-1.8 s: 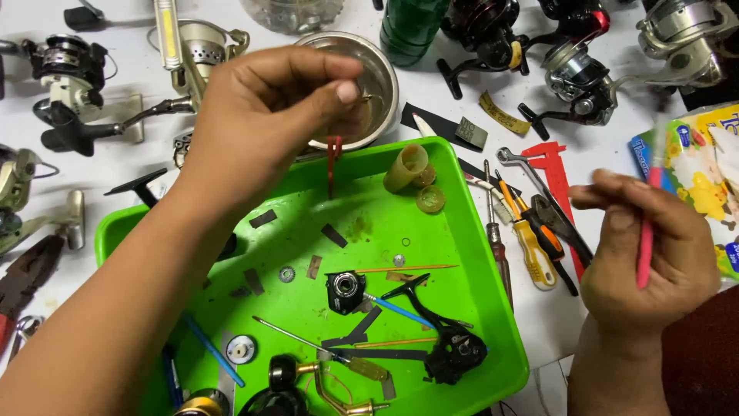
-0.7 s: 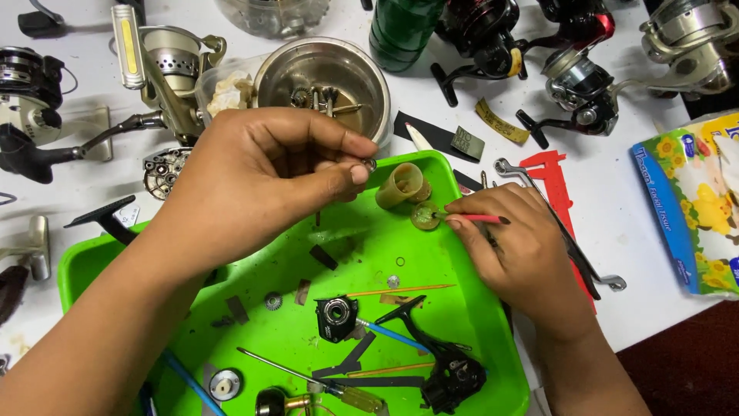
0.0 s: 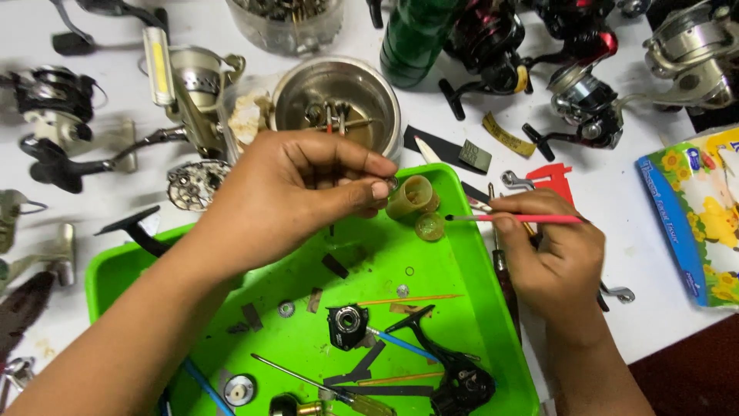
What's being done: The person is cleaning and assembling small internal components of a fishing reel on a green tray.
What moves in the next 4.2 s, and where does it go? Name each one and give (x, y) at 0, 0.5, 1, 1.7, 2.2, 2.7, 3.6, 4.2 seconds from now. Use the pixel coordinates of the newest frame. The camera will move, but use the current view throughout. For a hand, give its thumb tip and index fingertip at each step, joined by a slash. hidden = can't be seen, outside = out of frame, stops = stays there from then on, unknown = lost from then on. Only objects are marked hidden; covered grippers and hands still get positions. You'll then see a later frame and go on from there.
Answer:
pink-handled small paintbrush: (515, 218) (568, 210) (515, 206) (533, 209) (519, 248) (531, 257) (485, 213) (481, 223)
small metal ball bearing: (391, 184) (399, 192) (402, 200) (405, 203) (406, 203) (403, 200) (430, 235) (434, 247)
left hand: (387, 193)/(395, 174) (390, 197)/(400, 160) (393, 202)/(404, 170) (396, 206)/(404, 171) (397, 209)/(404, 171) (393, 204)/(406, 168) (418, 239)/(434, 182) (425, 248)/(441, 192)
right hand: (501, 211)/(497, 209) (571, 211)/(568, 198) (520, 210)/(512, 197) (536, 210)/(534, 198) (503, 244)/(502, 233) (517, 253)/(513, 241) (426, 248)/(458, 253) (441, 257)/(477, 266)

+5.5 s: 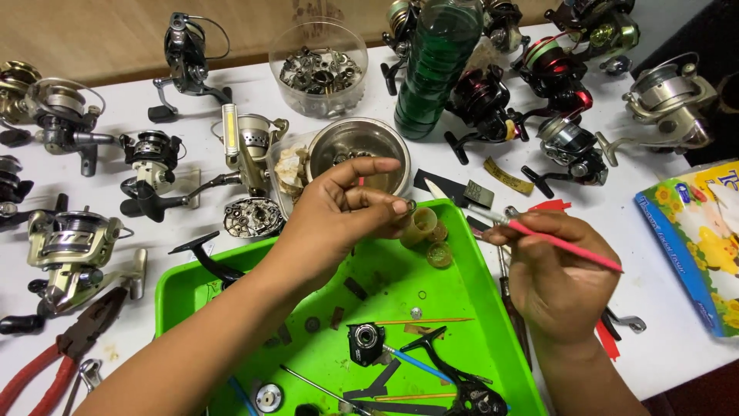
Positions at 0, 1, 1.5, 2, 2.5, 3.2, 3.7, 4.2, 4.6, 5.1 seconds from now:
pink-handled small paintbrush: (543, 237) (505, 244) (506, 243) (527, 242) (504, 263) (510, 270) (515, 269) (509, 266) (504, 268) (507, 261)
small metal ball bearing: (411, 206) (420, 219) (420, 223) (422, 228) (420, 225) (422, 225) (423, 225) (423, 227) stops
left hand: (400, 209)/(398, 169) (409, 223)/(406, 175) (411, 225)/(408, 177) (416, 231)/(411, 178) (412, 228)/(406, 176) (415, 228)/(407, 179) (414, 228)/(409, 181) (415, 229)/(410, 181) stops
right hand: (531, 240)/(529, 224) (482, 246)/(492, 238) (492, 243)/(492, 236) (506, 239)/(508, 232) (481, 250)/(484, 249) (484, 257)/(486, 253) (494, 254)/(493, 252) (485, 253)/(488, 249) stops

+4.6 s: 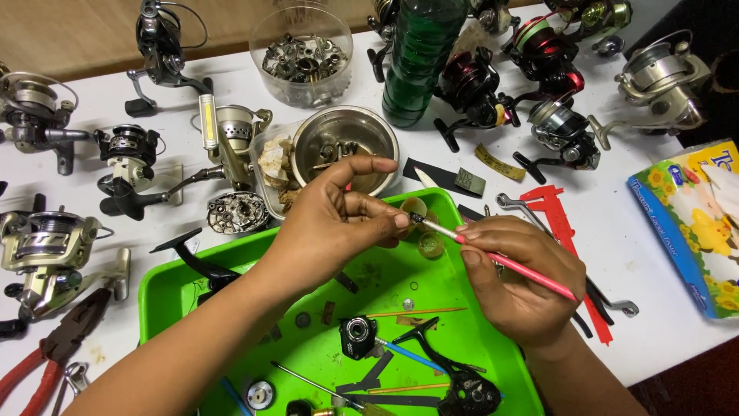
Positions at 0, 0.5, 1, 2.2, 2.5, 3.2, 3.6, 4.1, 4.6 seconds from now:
pink-handled small paintbrush: (493, 257) (497, 250) (488, 262) (472, 256) (467, 263) (476, 233) (541, 215) (462, 231) (454, 231)
small metal ball bearing: (411, 220) (413, 222) (411, 219) (426, 247) (427, 255) (431, 241) (408, 214) (385, 187) (388, 189)
left hand: (404, 221)/(398, 171) (405, 224)/(399, 171) (402, 221)/(393, 167) (416, 248)/(415, 189) (416, 253)/(419, 192) (423, 249)/(418, 176) (397, 221)/(387, 150) (377, 194)/(360, 131) (380, 194)/(362, 134)
right hand: (470, 243)/(469, 241) (473, 243)/(474, 238) (466, 251)/(465, 247) (439, 255)/(448, 255) (436, 264)/(444, 265) (442, 242)/(458, 239) (510, 208)/(506, 192) (441, 241)/(449, 231) (433, 239)/(442, 233)

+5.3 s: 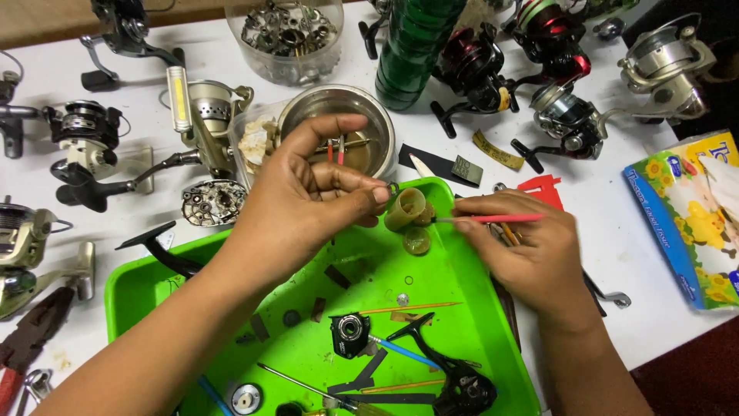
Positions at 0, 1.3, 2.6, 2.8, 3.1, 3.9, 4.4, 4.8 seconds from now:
pink-handled small paintbrush: (487, 218) (516, 241) (514, 252) (512, 251) (516, 239) (519, 227) (519, 242) (515, 251)
small metal ball bearing: (393, 188) (407, 209) (410, 211) (409, 212) (412, 223) (415, 233) (414, 231) (412, 228)
left hand: (384, 198)/(366, 129) (395, 213)/(374, 136) (398, 214)/(379, 140) (395, 216)/(379, 141) (399, 224)/(385, 140) (402, 234)/(395, 147) (404, 233)/(389, 147) (402, 230)/(386, 145)
right hand: (456, 220)/(455, 211) (490, 239)/(494, 233) (478, 246)/(488, 244) (476, 247)/(486, 242) (486, 241)/(502, 233) (495, 234)/(523, 226) (484, 244)/(514, 240) (483, 246)/(508, 247)

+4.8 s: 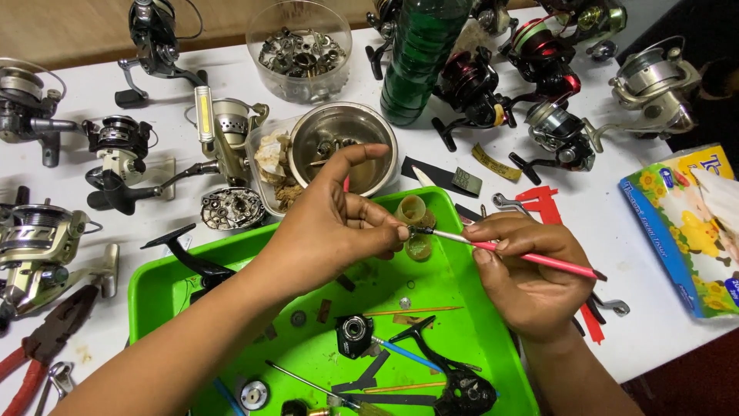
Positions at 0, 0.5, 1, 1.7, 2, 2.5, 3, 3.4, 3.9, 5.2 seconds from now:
pink-handled small paintbrush: (508, 252) (499, 259) (505, 267) (517, 259) (481, 258) (467, 258) (463, 259) (465, 260) (530, 237) (436, 237)
small metal ball bearing: (412, 231) (412, 229) (411, 228) (409, 223) (419, 233) (429, 244) (427, 249) (431, 250) (419, 235) (387, 184)
left hand: (403, 232)/(389, 156) (400, 231)/(386, 153) (402, 228)/(385, 152) (400, 224)/(387, 153) (409, 235)/(399, 163) (417, 253)/(419, 178) (415, 249)/(416, 179) (417, 249)/(416, 183) (412, 238)/(404, 163) (378, 188)/(358, 126)
right hand: (478, 248)/(501, 248) (465, 252)/(486, 254) (468, 259)/(489, 261) (479, 241)/(484, 245) (460, 243)/(448, 237) (432, 251)/(438, 233) (425, 259)/(436, 234) (436, 257)/(441, 243) (491, 228)/(491, 218) (428, 246)/(430, 233)

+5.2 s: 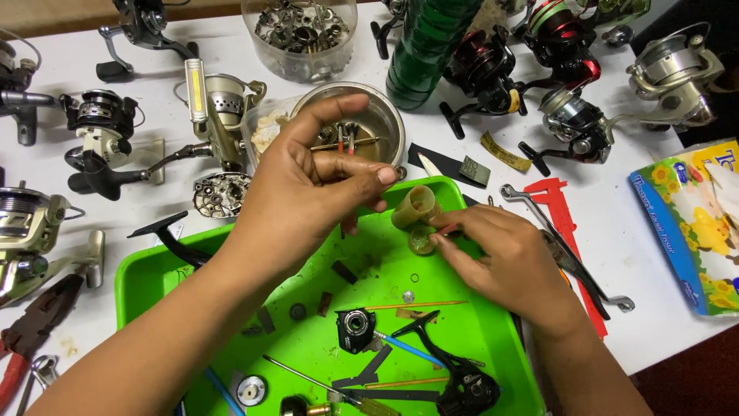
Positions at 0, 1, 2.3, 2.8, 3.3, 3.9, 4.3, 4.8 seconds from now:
pink-handled small paintbrush: (446, 230) (518, 228) (523, 237) (534, 234) (529, 236) (537, 230) (538, 230) (521, 232)
small metal ball bearing: (400, 173) (421, 199) (424, 203) (426, 209) stops
left hand: (390, 178)/(368, 108) (413, 201)/(393, 132) (417, 206)/(395, 133) (418, 210)/(397, 136) (417, 212)/(400, 141) stops
right hand: (437, 239)/(439, 226) (502, 234)/(515, 223) (496, 239)/(511, 233) (511, 234)/(530, 229) (502, 236)/(519, 233) (518, 234)/(537, 224) (512, 230)/(531, 226) (504, 237)/(519, 228)

